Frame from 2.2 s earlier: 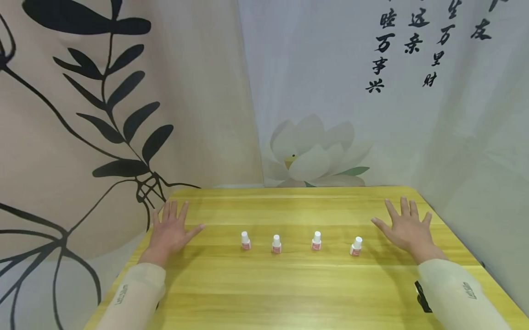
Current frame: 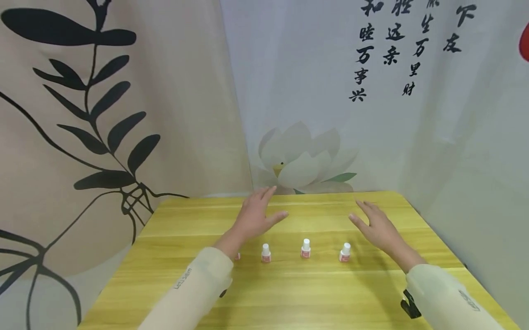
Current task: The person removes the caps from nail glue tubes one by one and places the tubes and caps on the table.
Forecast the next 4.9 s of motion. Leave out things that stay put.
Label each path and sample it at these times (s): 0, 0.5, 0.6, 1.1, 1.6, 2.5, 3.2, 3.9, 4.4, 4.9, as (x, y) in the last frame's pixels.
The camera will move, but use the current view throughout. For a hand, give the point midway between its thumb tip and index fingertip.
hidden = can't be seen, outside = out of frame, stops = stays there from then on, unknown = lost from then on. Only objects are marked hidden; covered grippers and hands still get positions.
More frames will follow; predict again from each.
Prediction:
left hand: (276, 199) (308, 204) (314, 206) (333, 226) (336, 246) (337, 251) stops
right hand: (349, 208) (351, 211) (352, 211) (357, 217) (355, 228) (348, 237) (345, 242) (341, 244) stops

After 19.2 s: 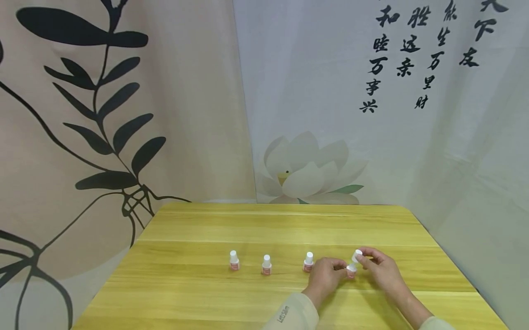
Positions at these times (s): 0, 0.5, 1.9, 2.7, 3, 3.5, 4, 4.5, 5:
white nail glue cap with brush: (358, 255) (362, 252) (365, 255) (367, 255) stops
right hand: (351, 251) (356, 249) (361, 251) (363, 250) (364, 250) (368, 247) (366, 248) stops

